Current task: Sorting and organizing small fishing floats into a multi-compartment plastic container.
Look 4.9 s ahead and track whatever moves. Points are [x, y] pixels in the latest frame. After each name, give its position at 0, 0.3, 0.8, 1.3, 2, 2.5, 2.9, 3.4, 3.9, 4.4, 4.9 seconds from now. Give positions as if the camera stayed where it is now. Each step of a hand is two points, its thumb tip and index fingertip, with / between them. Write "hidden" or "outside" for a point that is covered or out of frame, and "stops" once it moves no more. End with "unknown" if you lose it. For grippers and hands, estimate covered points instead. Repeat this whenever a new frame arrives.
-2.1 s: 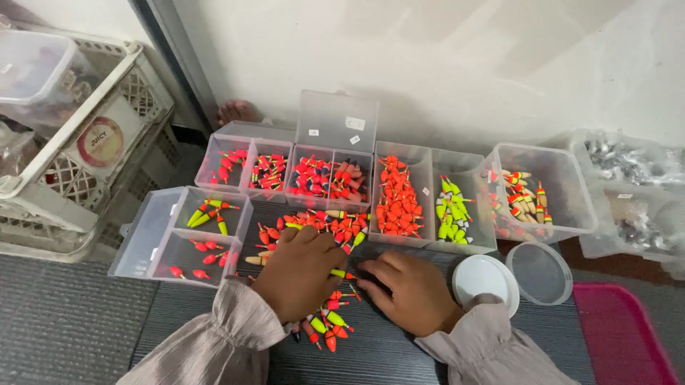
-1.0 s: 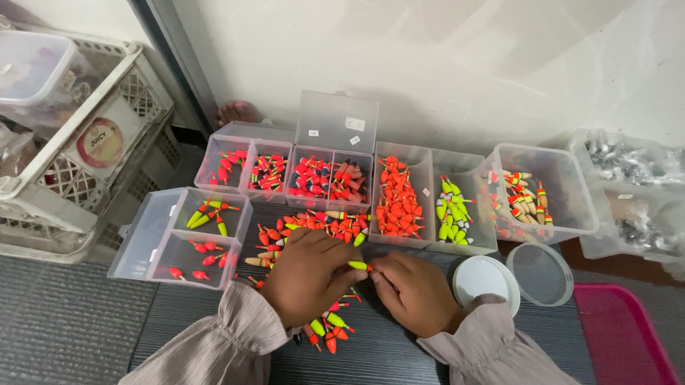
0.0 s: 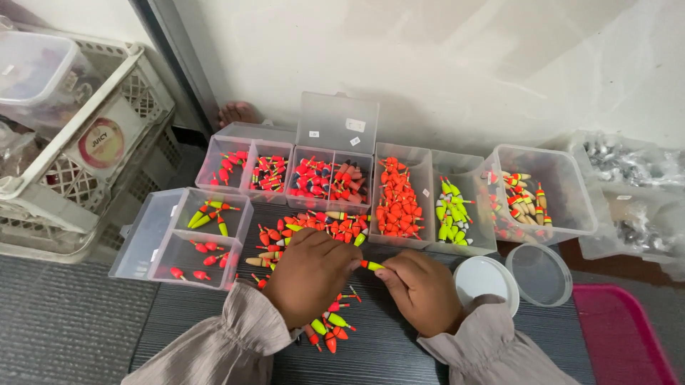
orange fishing float: hidden hidden hidden hidden hidden hidden [335, 291] [351, 274] [358, 269] stops
left hand: [354, 261]/[355, 261] [355, 259]/[352, 262] [356, 260]/[352, 264] [356, 261]/[354, 263] [357, 259]/[355, 262] [351, 260]/[349, 271] [200, 211]/[192, 234] [345, 262]/[328, 267] [355, 271]/[355, 265] stops
right hand: [381, 272]/[385, 270] [377, 273]/[382, 268] [381, 273]/[383, 266] [374, 277]/[382, 268] [375, 274]/[379, 267] [378, 273]/[381, 269] [347, 301]/[345, 284] [362, 276]/[364, 273] [371, 274]/[368, 272] stops

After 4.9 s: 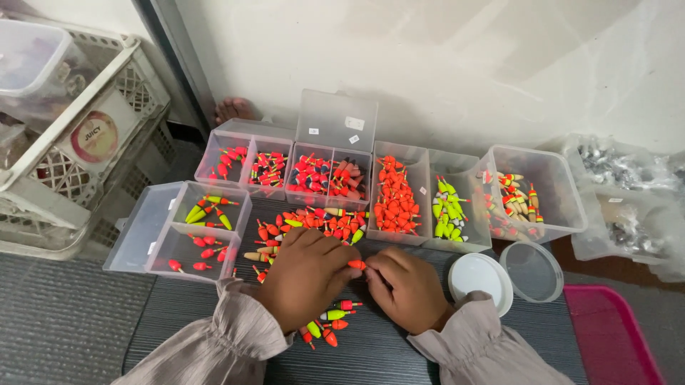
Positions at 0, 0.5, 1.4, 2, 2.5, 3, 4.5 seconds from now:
orange fishing float: [356, 265] [356, 266] [356, 264] [357, 265] [376, 237] hidden hidden
red and black fishing float: [345, 305] [345, 305] [345, 305] [345, 305] [345, 305] [340, 306] [357, 272]
left hand: [357, 268]/[354, 263] [364, 274]/[356, 262] [358, 266]/[354, 261] [361, 265]/[351, 263] [361, 264]/[358, 235] [341, 245]/[344, 228] [362, 277]/[353, 270]
right hand: [370, 270]/[367, 269] [370, 271]/[366, 269] [368, 271]/[365, 267] [368, 272]/[366, 271] [386, 252]/[388, 253] [366, 311]/[351, 302] [370, 276]/[370, 276]

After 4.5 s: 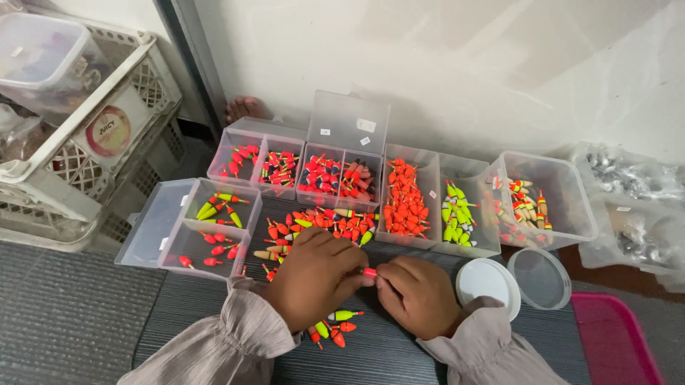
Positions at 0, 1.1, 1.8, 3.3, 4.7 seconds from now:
left hand: [371, 278]/[362, 271] [368, 273]/[370, 265] [375, 274]/[362, 269] [374, 274]/[374, 254] [346, 220]/[344, 204]
right hand: [379, 278]/[379, 278] [379, 276]/[380, 274] [375, 277]/[377, 277] [377, 276]/[377, 271] [355, 294]/[354, 290]

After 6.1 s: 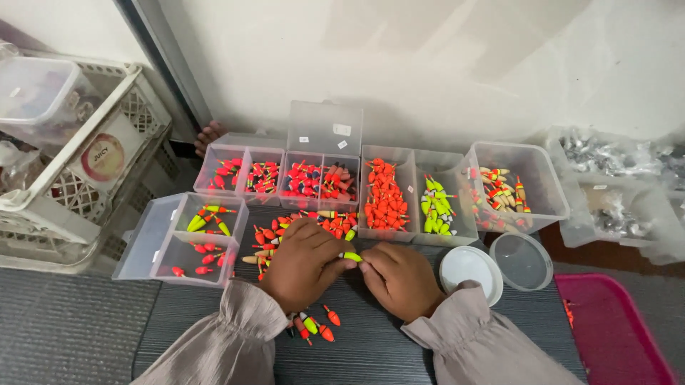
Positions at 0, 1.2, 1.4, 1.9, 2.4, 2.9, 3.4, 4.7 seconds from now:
yellow float with white top: [351, 257] [352, 253] [352, 253] [350, 253] [384, 225] hidden hidden hidden
orange fishing float: [333, 317] [333, 317] [333, 317] [333, 317] [333, 317] [335, 318] [360, 259] [359, 255]
left hand: [355, 260]/[353, 257] [350, 255]/[351, 250] [351, 256]/[354, 243] [351, 253]/[349, 249] [345, 245]/[347, 226] [327, 243]/[342, 235] [346, 263]/[347, 261] [339, 250]/[342, 256]
right hand: [363, 265]/[363, 263] [365, 262]/[367, 261] [365, 262]/[369, 265] [362, 263]/[364, 263] [397, 239]/[403, 247] [331, 333]/[331, 307] [358, 263]/[360, 252] [357, 258]/[363, 257]

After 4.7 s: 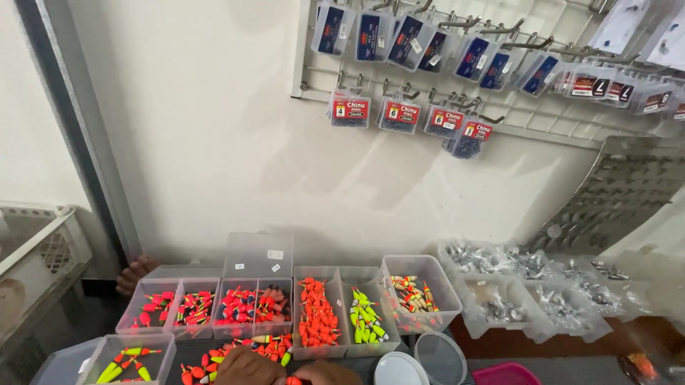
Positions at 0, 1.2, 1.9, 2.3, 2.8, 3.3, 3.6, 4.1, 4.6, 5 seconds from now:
orange fishing float: hidden hidden hidden hidden outside outside [289, 382] stops
left hand: [272, 380]/outside [281, 379]/[283, 383] [280, 378]/[281, 384] [267, 360]/[271, 351] [265, 360]/[268, 356] outside outside [282, 383]/outside stops
right hand: [290, 384]/[297, 383] outside/[300, 373] outside/[297, 379] [324, 349]/[332, 322] outside outside outside outside/[300, 382] outside/[302, 373] outside/[301, 374]

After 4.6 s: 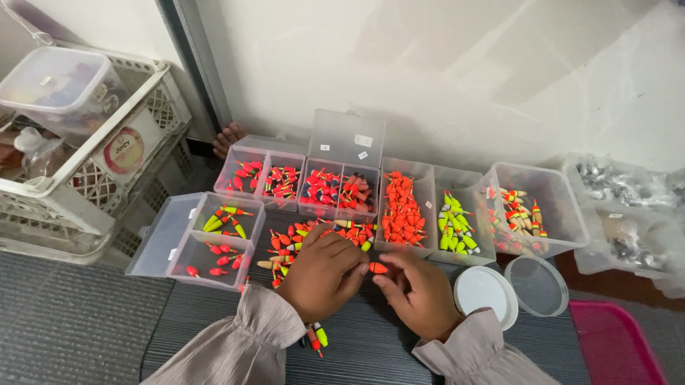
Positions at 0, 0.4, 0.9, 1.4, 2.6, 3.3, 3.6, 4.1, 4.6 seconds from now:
left hand: [364, 264]/[363, 268] [363, 266]/[363, 269] [364, 263]/[363, 268] [366, 263]/[364, 268] [355, 251]/[359, 251] [355, 261]/[354, 266] [360, 263]/[359, 267] stops
right hand: [377, 280]/[382, 262] [376, 280]/[381, 263] [377, 276]/[378, 267] [378, 277]/[381, 259] [338, 308]/[341, 296] [371, 272]/[370, 260] [374, 270]/[372, 261] [370, 276]/[377, 258] [370, 276]/[372, 261]

